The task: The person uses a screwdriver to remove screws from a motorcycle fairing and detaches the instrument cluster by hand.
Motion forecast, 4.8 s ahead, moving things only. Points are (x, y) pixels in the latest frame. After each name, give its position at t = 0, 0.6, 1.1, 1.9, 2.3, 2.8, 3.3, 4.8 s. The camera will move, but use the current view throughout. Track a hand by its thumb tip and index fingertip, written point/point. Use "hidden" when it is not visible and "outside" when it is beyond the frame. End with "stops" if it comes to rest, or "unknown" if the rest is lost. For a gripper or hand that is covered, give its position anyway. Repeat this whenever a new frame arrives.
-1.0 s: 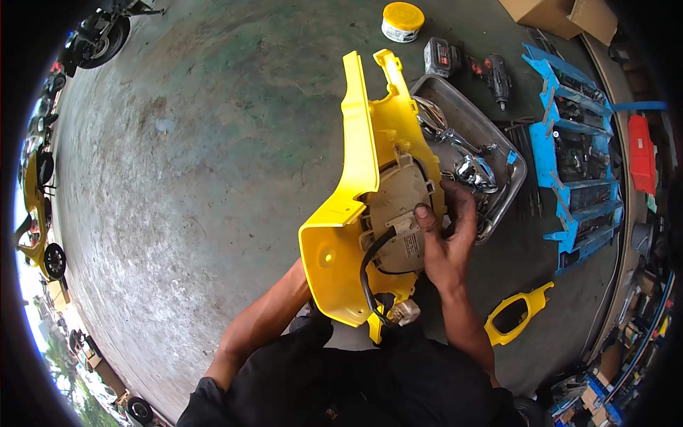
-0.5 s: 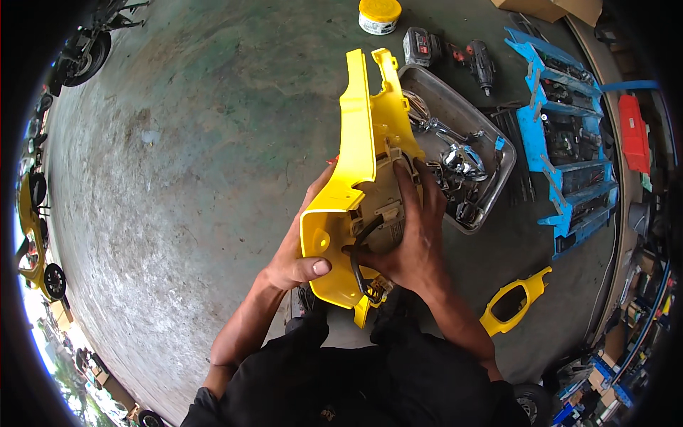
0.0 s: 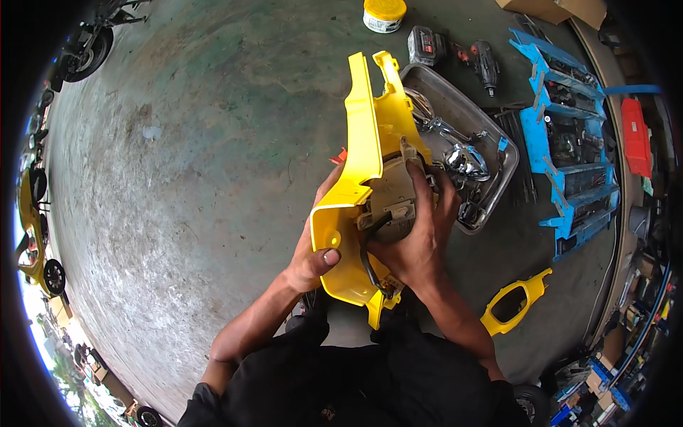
large yellow handlebar fairing: (361, 190) (355, 191) (326, 209) (297, 198) (310, 192) (320, 193) (319, 199) (307, 207)
beige instrument cluster with cable: (393, 199) (392, 202) (350, 217) (322, 199) (333, 197) (337, 210) (341, 223) (334, 209)
left hand: (341, 256)/(347, 173) (306, 249)/(340, 195) (274, 252)/(303, 221) (257, 228)/(282, 202) (280, 222)/(296, 181) (295, 227)/(313, 179) (291, 222)/(312, 181) (257, 223)/(289, 206)
right hand: (366, 235)/(417, 163) (381, 229)/(431, 155) (361, 218)/(381, 190) (389, 147)/(393, 140) (355, 181)/(350, 173) (340, 202)/(327, 186) (341, 203)/(329, 192) (322, 215)/(318, 211)

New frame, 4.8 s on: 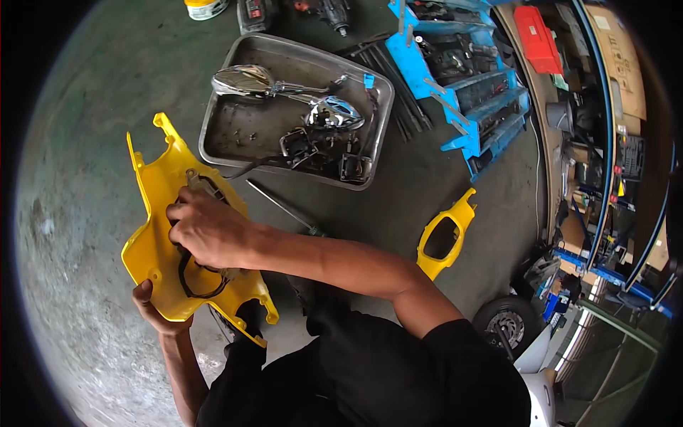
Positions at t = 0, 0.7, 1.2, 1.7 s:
large yellow handlebar fairing: (179, 240) (199, 224) (185, 224) (182, 225)
beige instrument cluster with cable: (205, 230) (229, 215) (209, 214) (204, 214)
left hand: (142, 280)/(165, 246) (149, 264)/(177, 233) (132, 262)/(155, 234) (130, 270)/(149, 236)
right hand: (194, 242)/(189, 240) (209, 235)/(211, 227) (417, 252)/(437, 238) (475, 244)/(476, 241)

